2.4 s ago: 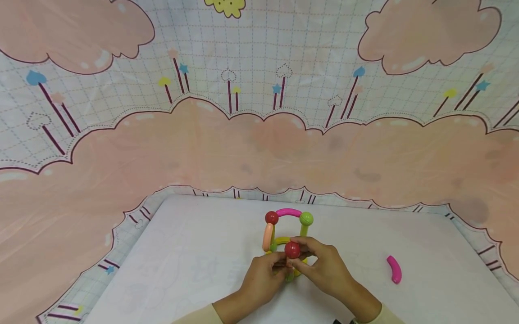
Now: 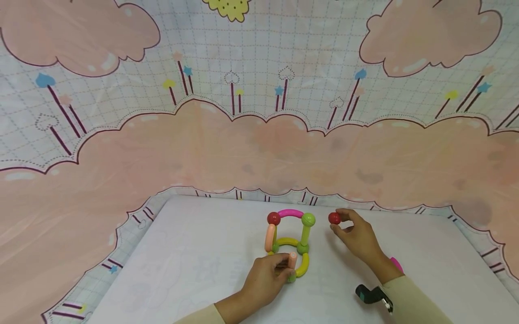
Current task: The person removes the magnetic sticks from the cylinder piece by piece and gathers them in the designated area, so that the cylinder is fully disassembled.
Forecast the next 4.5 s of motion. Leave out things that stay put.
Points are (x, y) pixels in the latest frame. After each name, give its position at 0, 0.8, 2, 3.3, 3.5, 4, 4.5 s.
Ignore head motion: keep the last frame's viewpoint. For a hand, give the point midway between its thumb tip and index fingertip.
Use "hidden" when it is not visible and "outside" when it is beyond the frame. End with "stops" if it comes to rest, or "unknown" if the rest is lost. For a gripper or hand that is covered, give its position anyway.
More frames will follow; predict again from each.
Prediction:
right hand: (328, 219) (330, 217) (330, 220) (313, 241) (303, 248) (288, 257) (285, 259)

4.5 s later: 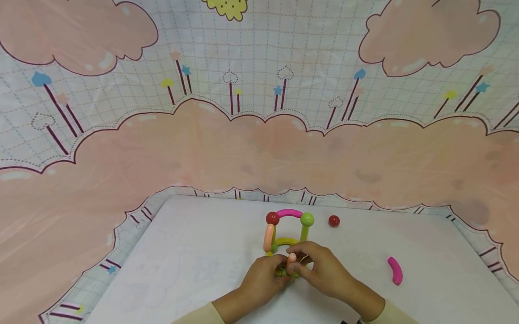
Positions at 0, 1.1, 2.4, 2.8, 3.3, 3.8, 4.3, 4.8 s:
straight peach magnetic stick: (291, 264) (297, 258) (329, 245) (342, 244) (361, 248) (382, 255) (393, 258) (404, 262)
right hand: (283, 260) (293, 252) (332, 245) (346, 244) (365, 247) (387, 255) (397, 257) (409, 260)

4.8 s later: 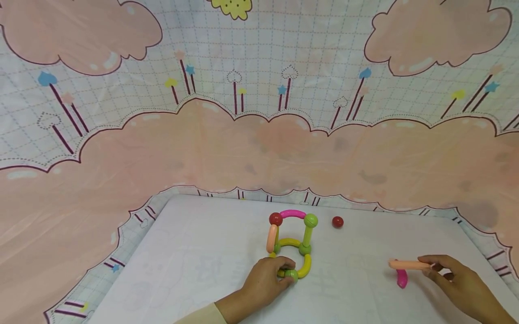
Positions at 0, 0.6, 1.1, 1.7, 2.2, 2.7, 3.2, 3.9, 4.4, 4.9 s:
straight peach magnetic stick: (410, 265) (426, 271) (435, 277) (435, 284) stops
left hand: (289, 274) (289, 273) (290, 274) (290, 273) (289, 273) (290, 274) (289, 275) (269, 277) (258, 256) (264, 253)
right hand: (415, 263) (432, 271) (442, 277) (439, 281) (440, 284) unknown

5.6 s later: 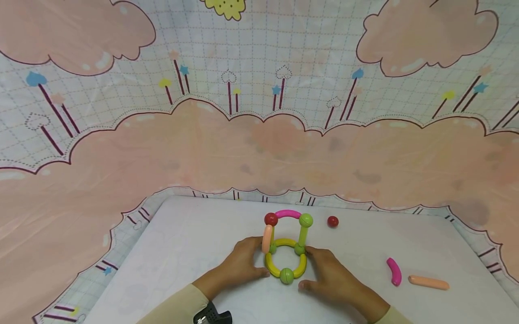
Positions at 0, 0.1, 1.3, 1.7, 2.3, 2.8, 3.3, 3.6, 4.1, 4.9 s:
curved peach magnetic stick: (267, 238) (267, 238) (279, 250) (287, 251) (288, 252) (288, 252) (289, 254) (288, 253) (286, 259) (285, 261)
left hand: (263, 255) (263, 255) (261, 265) (263, 270) (260, 252) (266, 241) (272, 239) stops
right hand: (295, 267) (295, 267) (303, 262) (307, 258) (301, 253) (288, 255) (285, 256) (282, 255) (276, 267) (274, 263)

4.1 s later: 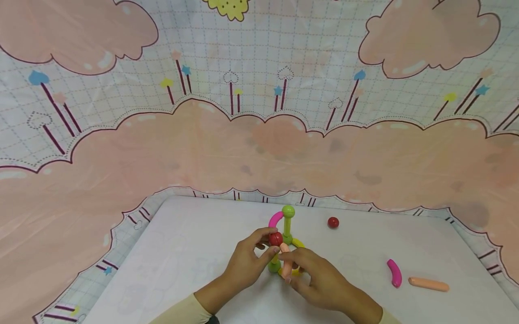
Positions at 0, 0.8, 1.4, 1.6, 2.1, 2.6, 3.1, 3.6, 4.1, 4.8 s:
curved peach magnetic stick: (287, 260) (285, 262) (288, 264) (288, 264) (303, 262) (322, 263) (335, 261) (345, 258) (356, 258) (369, 261)
right hand: (277, 268) (275, 264) (276, 264) (277, 265) (292, 264) (309, 266) (324, 264) (335, 259) (346, 259) (357, 262)

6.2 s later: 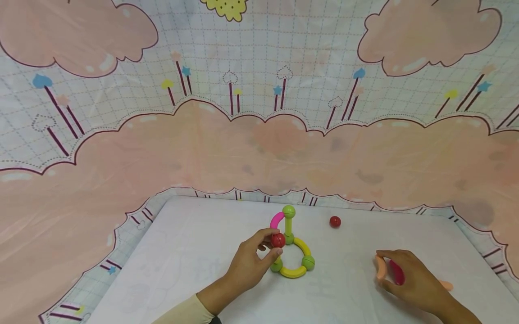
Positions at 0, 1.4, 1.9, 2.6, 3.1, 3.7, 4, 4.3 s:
curved peach magnetic stick: (382, 268) (382, 273) (383, 273) (383, 273) (387, 274) (391, 273) (391, 271) hidden
right hand: (371, 268) (370, 276) (370, 276) (370, 273) (374, 274) (378, 274) (372, 270) (355, 266)

